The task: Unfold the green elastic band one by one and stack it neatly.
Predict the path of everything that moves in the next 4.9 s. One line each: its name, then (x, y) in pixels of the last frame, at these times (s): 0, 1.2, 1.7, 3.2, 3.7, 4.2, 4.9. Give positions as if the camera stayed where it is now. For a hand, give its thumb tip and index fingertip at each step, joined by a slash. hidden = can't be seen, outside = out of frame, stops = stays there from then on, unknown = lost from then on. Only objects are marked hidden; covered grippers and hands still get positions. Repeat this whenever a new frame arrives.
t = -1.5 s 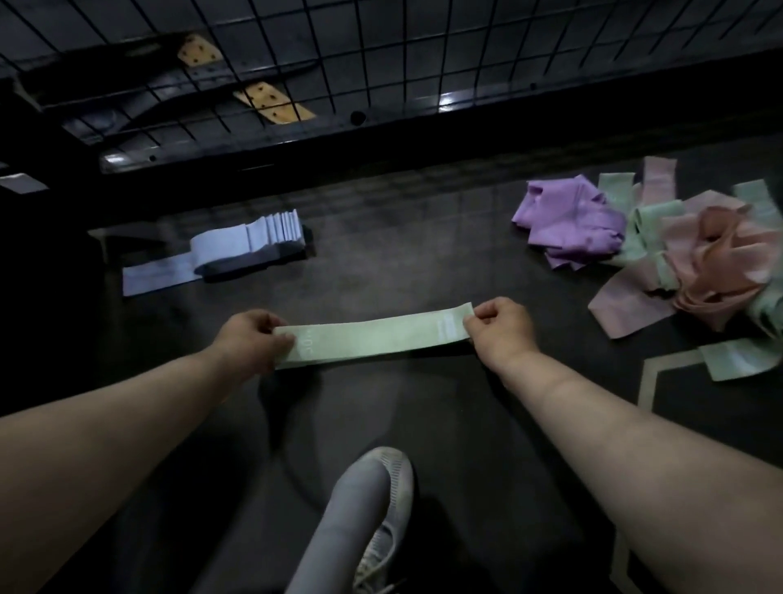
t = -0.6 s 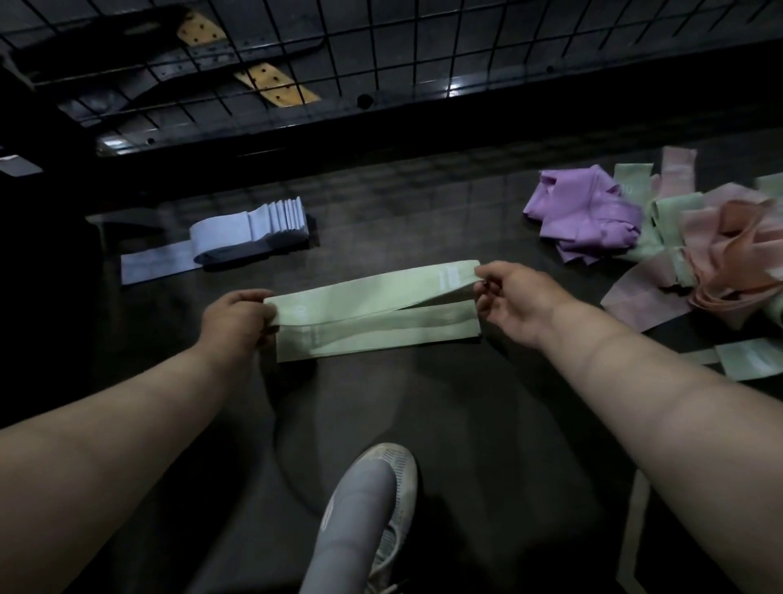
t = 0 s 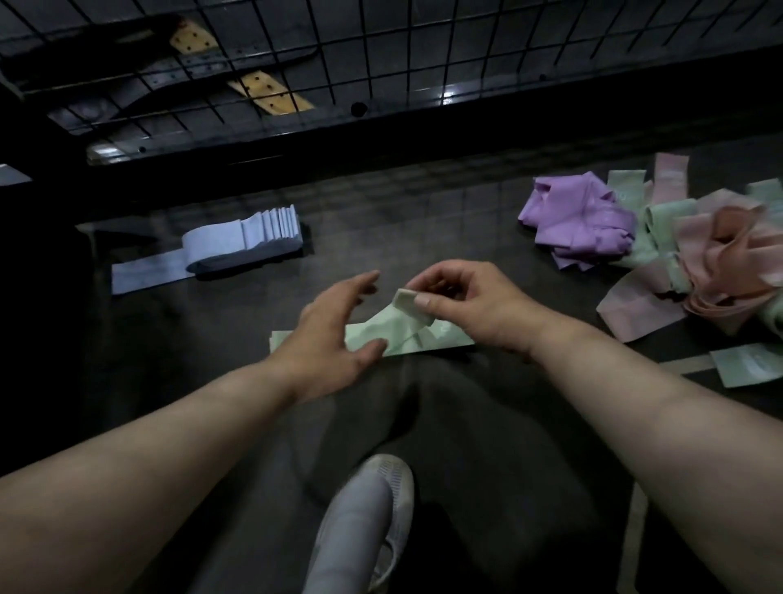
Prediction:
green elastic band: (394, 321) (376, 336) (384, 337) (399, 332) (390, 325) (374, 341) (365, 311)
stack of green elastic bands: (434, 339) (434, 339) (434, 339) (434, 339) (434, 339) (371, 348) (362, 327)
left hand: (384, 342)/(380, 274) (283, 341)/(278, 330) (299, 368)/(285, 315) (309, 320)/(295, 303) (292, 303)/(284, 313) (278, 341)/(256, 337) (274, 362)/(275, 349)
right hand: (416, 301)/(411, 292) (443, 318)/(453, 304) (458, 357)/(452, 299) (467, 338)/(492, 301) (474, 316)/(483, 318) (462, 323)/(480, 318) (458, 339)/(457, 324)

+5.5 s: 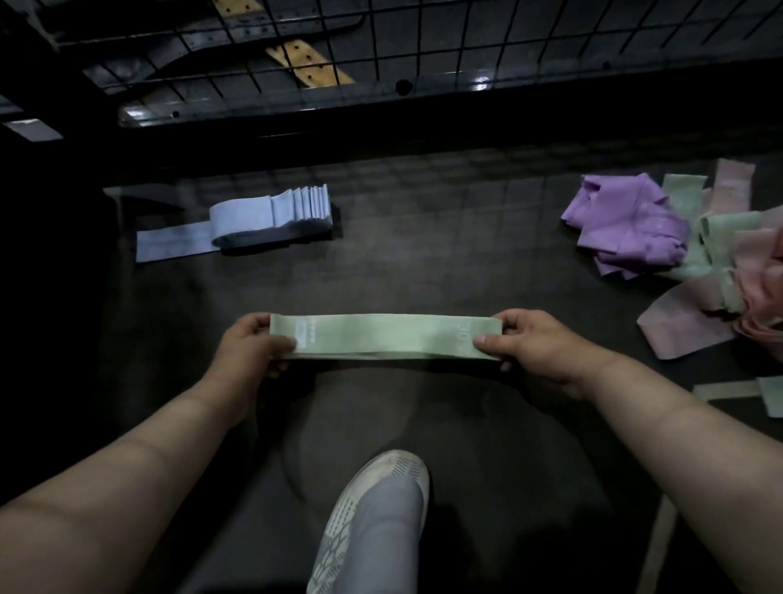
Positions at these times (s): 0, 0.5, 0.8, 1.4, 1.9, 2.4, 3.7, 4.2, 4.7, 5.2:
green elastic band: (385, 333) (386, 350) (386, 349) (386, 351) (385, 350) (386, 351) (373, 349) stops
green elastic band: hidden hidden hidden hidden hidden hidden (737, 240) (737, 240) (730, 245) (731, 258)
bunch of pink elastic bands: (749, 279) (749, 279) (749, 279) (749, 279) (749, 279) (749, 279) (749, 279) (769, 252) (771, 263) outside
left hand: (291, 346)/(288, 327) (320, 373)/(305, 312) (327, 373)/(324, 327) (286, 355)/(290, 365) (289, 344)/(274, 340) (289, 350)/(286, 348) (529, 302)/(509, 268) (767, 280)/(758, 252) (748, 308)/(727, 288) (740, 305)/(717, 290)
right hand: (471, 344)/(478, 338) (452, 376)/(452, 306) (442, 359)/(439, 319) (488, 326)/(487, 345) (487, 329)/(505, 331) (475, 334)/(492, 336) (563, 308)/(572, 306) outside/(780, 274) (748, 305)/(730, 295) (725, 316)/(750, 267)

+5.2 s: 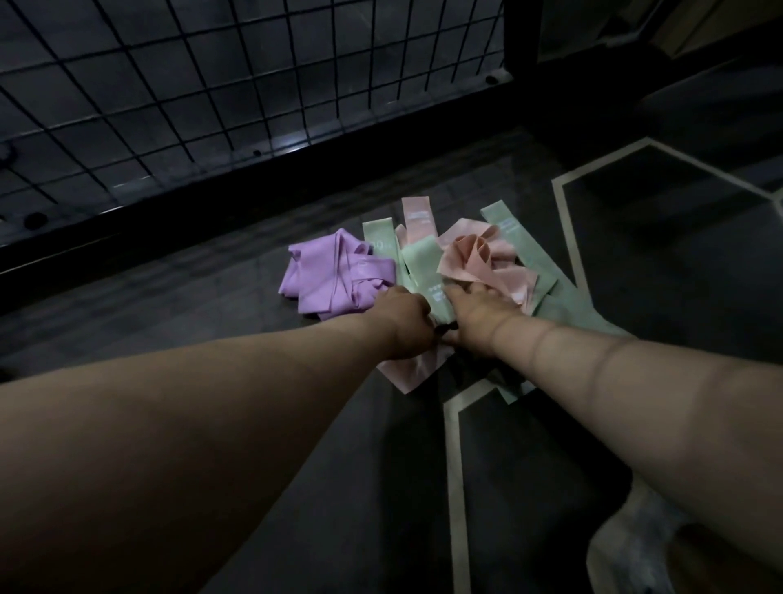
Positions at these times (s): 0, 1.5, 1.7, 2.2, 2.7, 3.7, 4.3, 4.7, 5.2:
green elastic band: (428, 279) (238, 226) (173, 269) outside outside outside outside outside (16, 545)
bunch of pink elastic bands: (481, 263) (443, 291) stops
left hand: (434, 322)/(425, 312) (177, 313)/(216, 299) (86, 335)/(131, 269) outside outside outside outside outside outside
right hand: (440, 331)/(447, 281) (295, 105)/(277, 150) (252, 214)/(230, 209) (95, 319)/(77, 297) (99, 382)/(87, 384) (21, 447)/(44, 497) outside (98, 454)/(112, 435) (184, 454)/(184, 433)

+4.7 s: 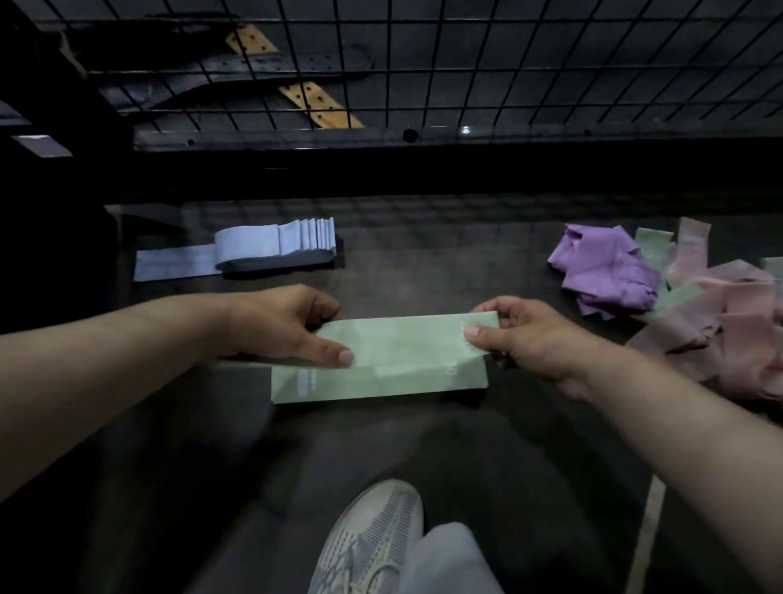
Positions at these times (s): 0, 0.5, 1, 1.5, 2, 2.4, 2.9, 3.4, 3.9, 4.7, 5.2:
green elastic band: (385, 342) (386, 366) (382, 374) (388, 375) (381, 375) (383, 376) (372, 377) stops
green elastic band: hidden hidden hidden hidden (655, 254) (655, 254) (655, 254) (655, 254) (659, 276) (663, 338) (678, 308)
bunch of pink elastic bands: (722, 328) (722, 328) (722, 328) (722, 328) (722, 328) (722, 328) (722, 328) (732, 325) (709, 307) stops
left hand: (354, 363)/(343, 350) (307, 359)/(301, 355) (305, 377)/(303, 360) (312, 391)/(315, 352) (277, 370)/(270, 375) (284, 358)/(264, 364) (464, 308)/(440, 279) (643, 329)/(627, 313) (678, 338)/(664, 330) (710, 315)/(708, 314) (708, 329)/(705, 340)
right hand: (464, 334)/(467, 325) (470, 359)/(474, 343) (465, 376)/(467, 340) (470, 384)/(460, 348) (478, 368)/(485, 365) (480, 363)/(489, 362) (582, 346)/(590, 338) (651, 341)/(643, 313) (663, 313)/(660, 308) (713, 290)/(703, 292) outside/(743, 226)

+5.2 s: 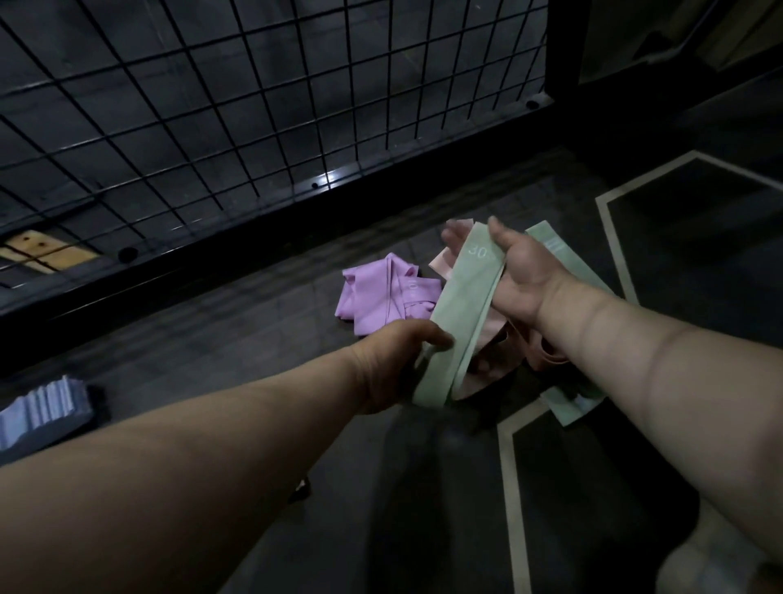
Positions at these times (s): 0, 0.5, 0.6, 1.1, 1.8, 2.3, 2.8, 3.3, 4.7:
green elastic band: (460, 312) (427, 313) (387, 336) (264, 337) (186, 388) (149, 490) (179, 519) (183, 530) (196, 523)
left hand: (450, 341)/(466, 346) (420, 345)/(439, 319) (400, 319)/(417, 290) (184, 308)/(212, 288) (118, 436)/(146, 422) outside (54, 579)/(52, 582) (61, 582)/(45, 583) outside
right hand: (487, 219)/(448, 229) (468, 210)/(418, 249) (432, 229)/(383, 286) (268, 400)/(271, 390) (137, 347)/(140, 387) (209, 416)/(206, 419) (255, 472)/(253, 448) (255, 486)/(260, 446) (280, 464)/(294, 460)

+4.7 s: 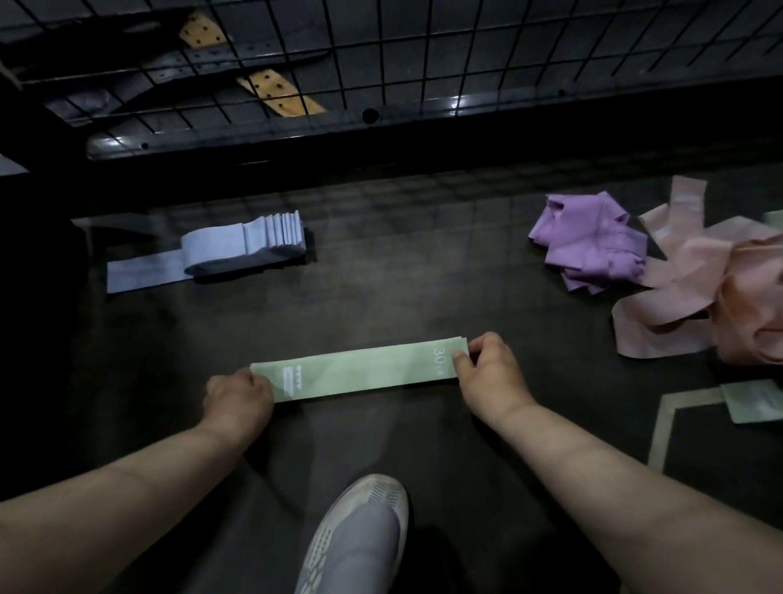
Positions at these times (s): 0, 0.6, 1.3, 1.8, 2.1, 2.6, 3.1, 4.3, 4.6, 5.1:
green elastic band: (752, 400) (752, 400) (752, 400) (752, 400) (752, 400) (752, 400) (740, 364) (751, 306) (698, 272) (435, 297)
bunch of pink elastic bands: (710, 282) (710, 282) (764, 270) (767, 280) (770, 294) outside (743, 273) stops
left hand: (252, 378)/(255, 382) (257, 370)/(246, 380) (589, 299)/(571, 249) (724, 366)/(708, 259) (713, 344)/(716, 328) outside/(757, 265) (712, 315)/(704, 320) (704, 360)/(714, 362) (623, 309)/(619, 313) (360, 329)/(335, 323)
right hand: (458, 349)/(467, 351) (463, 336)/(471, 348) (709, 334)/(700, 303) (716, 331)/(696, 305) (749, 360)/(721, 316) outside/(782, 248) (717, 396)/(741, 392) outside outside (545, 280)/(548, 275)

